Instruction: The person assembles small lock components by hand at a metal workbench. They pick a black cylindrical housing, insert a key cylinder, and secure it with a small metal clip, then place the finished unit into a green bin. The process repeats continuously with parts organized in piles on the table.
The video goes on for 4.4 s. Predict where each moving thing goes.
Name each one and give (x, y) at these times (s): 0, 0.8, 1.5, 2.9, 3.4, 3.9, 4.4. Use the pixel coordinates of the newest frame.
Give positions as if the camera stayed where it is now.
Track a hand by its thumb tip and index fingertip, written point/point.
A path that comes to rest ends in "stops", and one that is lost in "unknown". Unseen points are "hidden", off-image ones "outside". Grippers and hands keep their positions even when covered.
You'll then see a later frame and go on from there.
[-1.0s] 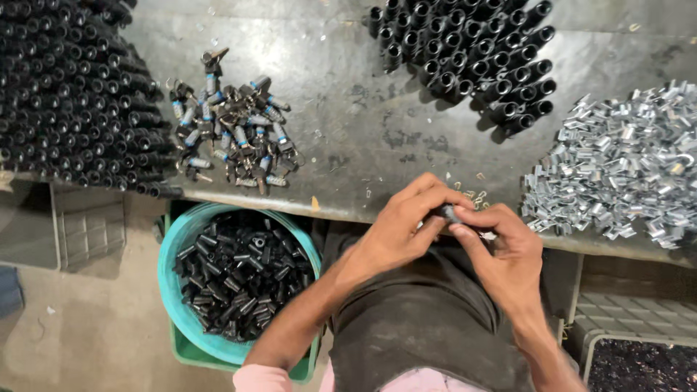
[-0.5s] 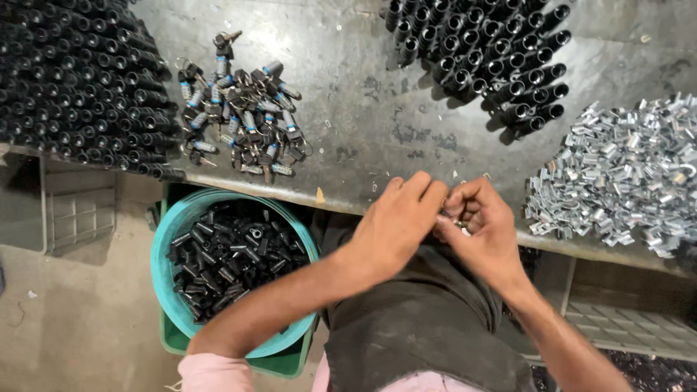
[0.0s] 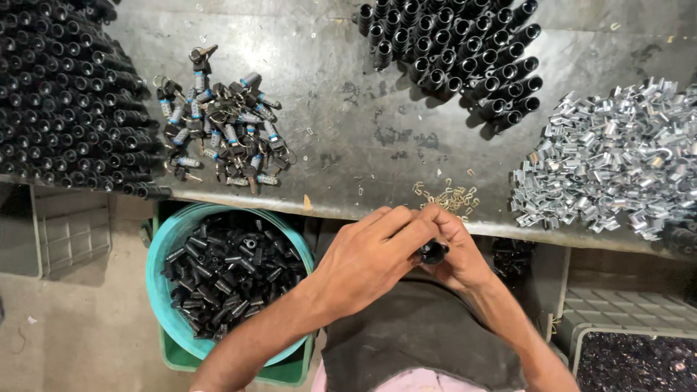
black cylindrical housing: (432, 253) (491, 275) hidden hidden hidden hidden hidden
black cylindrical housing: (453, 87) (453, 87) (453, 87) (463, 79) (430, 205) (474, 253) (513, 297)
lock cylinder with keys: hidden hidden (333, 154) (537, 191) (454, 202) hidden hidden
left hand: (417, 262)/(431, 232) (396, 227)/(396, 209) (324, 147)/(348, 152) (467, 90)/(461, 76) (438, 207)/(445, 188) (421, 221)/(434, 203) (399, 256)/(411, 211)
right hand: (432, 235)/(426, 233) (492, 241)/(485, 248) (418, 229)/(418, 204) (543, 200)/(522, 188) (466, 210)/(462, 192) (429, 225)/(446, 214) (522, 267)/(510, 271)

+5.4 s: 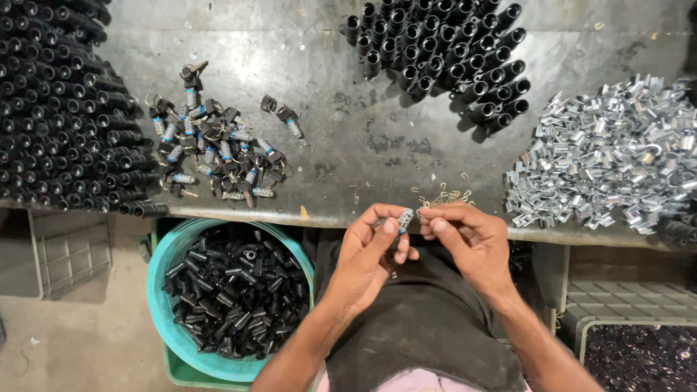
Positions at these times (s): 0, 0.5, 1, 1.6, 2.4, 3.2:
black cylindrical housing: (423, 86) (423, 86) (427, 94) (442, 206) (422, 246) hidden
lock cylinder with keys: (403, 222) (415, 217) (509, 198) (447, 215) hidden hidden
lock cylinder with keys: (291, 122) (291, 122) (291, 122) (291, 122) (291, 122) (339, 190)
left hand: (394, 221)/(406, 216) (402, 223)/(409, 211) (435, 106)/(424, 89) (430, 214)/(451, 198) (372, 235)/(379, 194) (335, 193)/(336, 186)
right hand: (437, 226)/(429, 216) (424, 221)/(435, 213) (511, 205)/(492, 193) (444, 221)/(448, 207) (427, 233)/(419, 232) (406, 238)/(416, 197)

